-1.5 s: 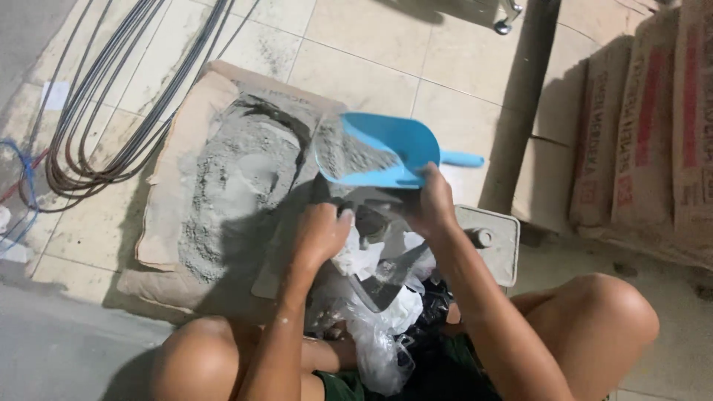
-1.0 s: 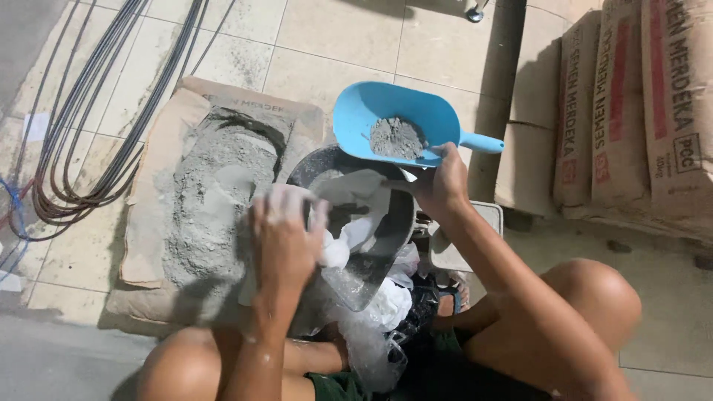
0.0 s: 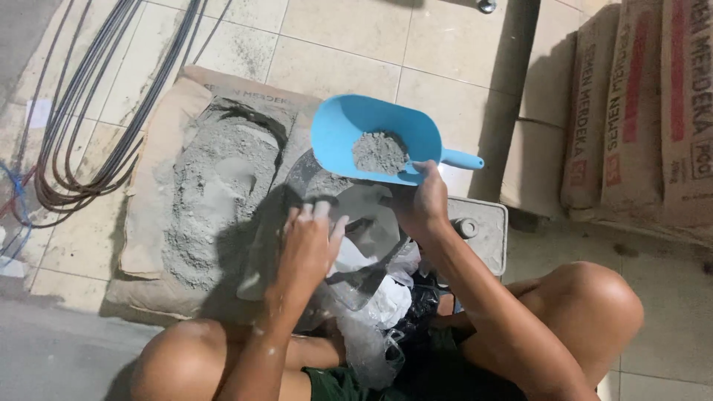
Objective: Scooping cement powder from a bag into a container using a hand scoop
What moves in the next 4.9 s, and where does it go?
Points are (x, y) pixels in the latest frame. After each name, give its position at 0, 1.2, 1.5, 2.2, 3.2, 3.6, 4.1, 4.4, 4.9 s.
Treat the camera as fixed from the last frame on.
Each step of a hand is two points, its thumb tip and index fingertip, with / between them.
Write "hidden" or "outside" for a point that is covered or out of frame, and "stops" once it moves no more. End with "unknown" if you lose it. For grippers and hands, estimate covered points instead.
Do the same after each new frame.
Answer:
blue plastic hand scoop: (384, 140) (393, 172) (393, 156) (404, 178) (396, 177) (390, 180) (395, 144) (371, 157) (360, 162)
white plastic bag: (359, 228) (349, 236) (351, 239) (337, 222) (332, 222) (329, 222) (332, 215) (346, 235) (334, 233)
left hand: (344, 221)/(329, 218) (320, 246)/(308, 248) (320, 260)/(310, 259) (325, 219)/(319, 217) (321, 239)/(316, 178) (321, 238)/(319, 199) (324, 226)/(300, 221) (331, 242)/(321, 247) (313, 241)/(295, 255)
right hand: (411, 152)/(407, 155) (426, 187)/(416, 190) (420, 158)/(404, 163) (437, 175)/(430, 157) (429, 178)/(414, 164) (416, 181)/(411, 148) (423, 149)/(422, 160) (400, 151)/(389, 162) (384, 155)/(375, 177)

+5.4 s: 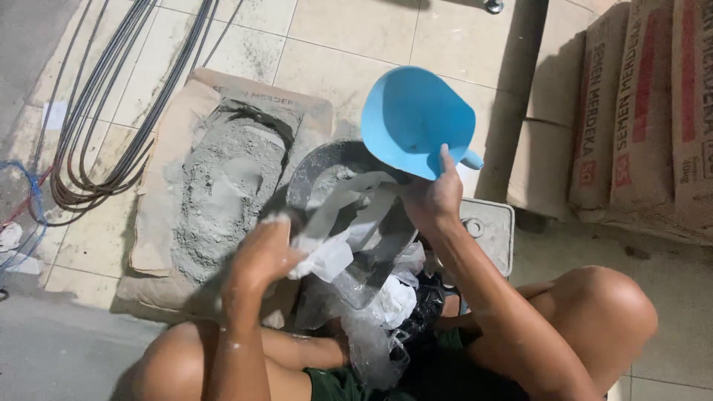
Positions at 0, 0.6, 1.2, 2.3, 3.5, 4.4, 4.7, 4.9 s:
blue plastic hand scoop: (420, 125) (401, 137) (397, 142) (398, 145) (412, 138) (243, 140) (224, 173) (240, 179)
white plastic bag: (343, 223) (342, 224) (337, 216) (343, 228) (352, 227) (356, 239) (369, 208) (374, 207)
left hand: (303, 255)/(292, 247) (333, 210)/(333, 204) (331, 203)/(326, 196) (339, 164)/(350, 174) (332, 248)/(321, 257) (362, 274)/(348, 270) (371, 277)/(365, 270) (374, 274)/(365, 269)
right hand: (447, 135)/(431, 140) (424, 154)/(406, 153) (425, 155)/(409, 157) (426, 162)/(407, 160) (444, 141)/(428, 149) (254, 122)/(254, 96) (231, 165)/(223, 141) (250, 177)/(252, 155)

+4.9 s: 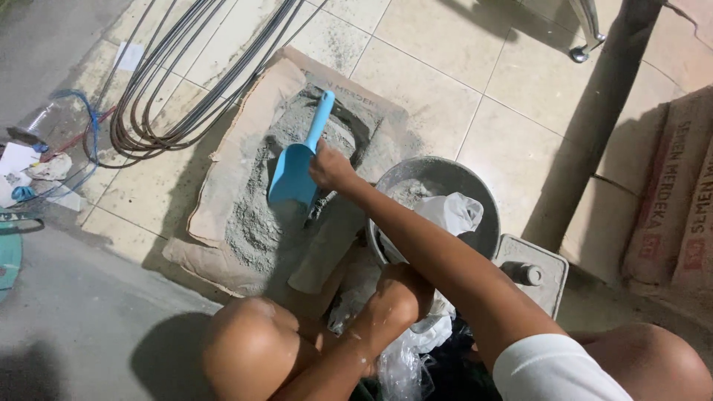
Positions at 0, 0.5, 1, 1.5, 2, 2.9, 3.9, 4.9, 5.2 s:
blue plastic hand scoop: (299, 167) (327, 136) (449, 159) (494, 179) (491, 183) (508, 179) (488, 171) (498, 197) (508, 193)
white plastic bag: (437, 228) (426, 241) (428, 244) (427, 252) (422, 253) (412, 223) (438, 245) (452, 260) (447, 256)
left hand: (426, 295)/(414, 287) (448, 292)/(422, 289) (439, 268)/(421, 267) (407, 248)/(390, 236) (425, 192)/(419, 204) (438, 276)/(424, 260) (464, 320)/(478, 318) (458, 243)/(422, 247) (431, 246)/(420, 235)
right hand: (309, 167)/(315, 146) (356, 127)/(361, 133) (491, 158)/(483, 172) (539, 195)/(507, 202) (540, 199)/(497, 196) (573, 183)/(522, 176) (561, 182)/(512, 167) (575, 201)/(516, 187) (583, 195)/(527, 188)

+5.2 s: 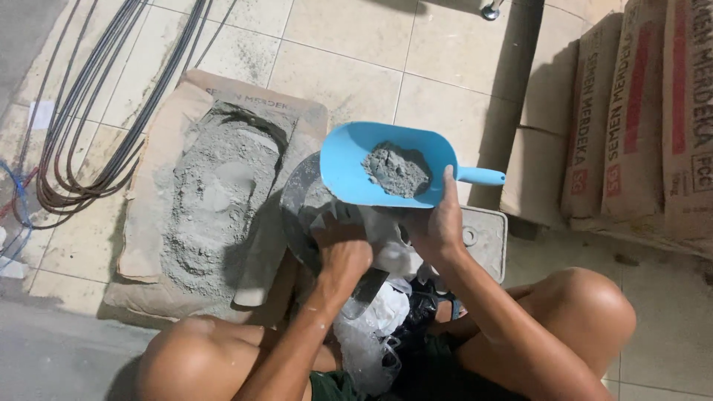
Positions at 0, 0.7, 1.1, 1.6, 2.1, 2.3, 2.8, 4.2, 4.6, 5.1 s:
blue plastic hand scoop: (397, 166) (425, 190) (409, 191) (386, 205) (406, 163) (392, 144) (375, 141) (401, 151) (380, 175) (350, 125)
white plastic bag: (379, 237) (359, 227) (363, 232) (355, 229) (355, 228) (357, 227) (358, 220) (352, 224) (354, 231) (348, 229)
left hand: (359, 232)/(352, 223) (332, 225)/(326, 243) (333, 208)/(340, 238) (318, 199)/(324, 231) (318, 215)/(306, 240) (379, 249)/(366, 213) (381, 256)/(374, 256) (328, 233)/(316, 210) (306, 206)/(295, 194) (317, 249)/(311, 243)
right hand: (454, 153)/(418, 157) (467, 148)/(455, 165) (437, 167)/(429, 164) (397, 213)/(392, 168) (461, 155)/(442, 160) (444, 136)/(434, 137) (425, 135)/(415, 130) (461, 142)/(450, 129) (444, 167)/(432, 158) (395, 91)/(398, 87)

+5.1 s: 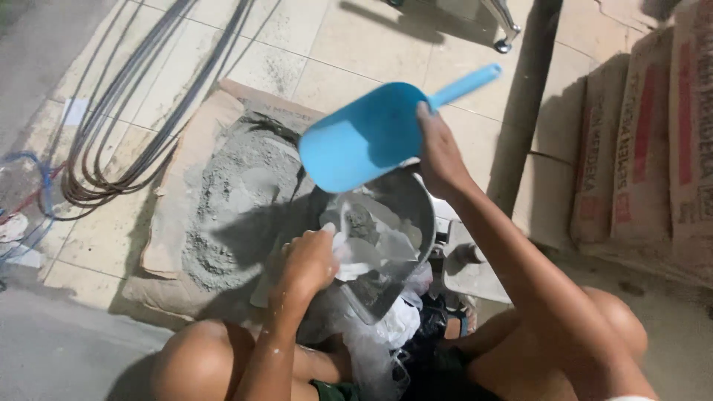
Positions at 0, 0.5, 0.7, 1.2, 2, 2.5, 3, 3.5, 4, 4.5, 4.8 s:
blue plastic hand scoop: (377, 134) (249, 139) (229, 158) (251, 174) (340, 122) (385, 184) (417, 160) (413, 168) (404, 163) (415, 156) (408, 163)
white plastic bag: (368, 234) (368, 244) (361, 248) (360, 252) (367, 237) (376, 243) (375, 224) (373, 233) (368, 223) (368, 223) (363, 227)
left hand: (338, 252)/(331, 246) (340, 267)/(331, 272) (339, 267)/(343, 272) (336, 262)/(336, 274) (347, 251)/(341, 254) (354, 237)/(348, 247) (342, 230)/(331, 243) (341, 231)/(328, 244) (335, 234)/(326, 244) (338, 235)/(329, 226) (343, 220)/(312, 190)
right hand: (423, 103)/(423, 100) (266, 124)/(258, 105) (242, 144)/(233, 123) (269, 163)/(277, 151) (369, 132)/(369, 126) (413, 204)/(410, 204) (430, 181)/(432, 185) (441, 185)/(421, 176) (426, 188)/(422, 189) (438, 178)/(427, 178) (435, 176)/(422, 178)

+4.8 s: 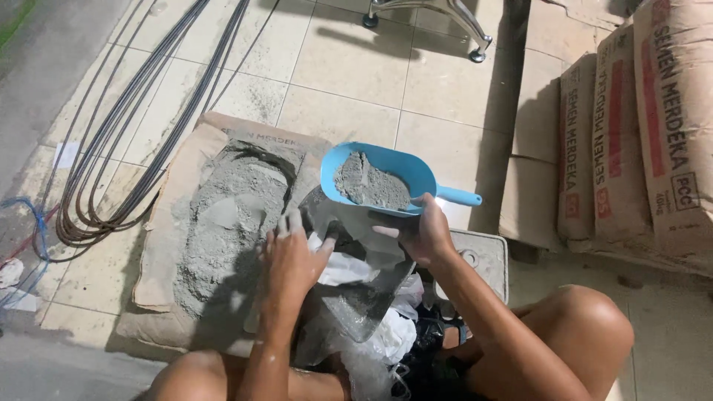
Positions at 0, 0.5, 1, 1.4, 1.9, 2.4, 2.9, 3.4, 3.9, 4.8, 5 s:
blue plastic hand scoop: (387, 180) (375, 213) (393, 180) (397, 193) (379, 206) (401, 199) (393, 217) (388, 216) (396, 209) (422, 175) (427, 169)
white plastic bag: (349, 245) (346, 257) (347, 245) (348, 249) (342, 249) (340, 252) (336, 252) (339, 246) (343, 246) (317, 240) (315, 237)
left hand: (329, 240)/(297, 213) (298, 219)/(308, 213) (314, 266)/(298, 266) (311, 242)/(308, 234) (316, 249)/(309, 233) (313, 234)/(308, 243) (312, 235)/(315, 239) (308, 233)/(318, 225) (305, 227)/(303, 223) (347, 249)/(343, 249) (364, 232)/(359, 231)
right hand: (412, 191)/(402, 194) (409, 205)/(393, 210) (421, 185)/(404, 181) (433, 209)/(421, 200) (398, 226)/(393, 217) (439, 202)/(431, 206) (423, 226)/(416, 212) (404, 225)/(390, 196) (415, 211)/(395, 195) (440, 210)/(445, 192) (444, 209)/(448, 190)

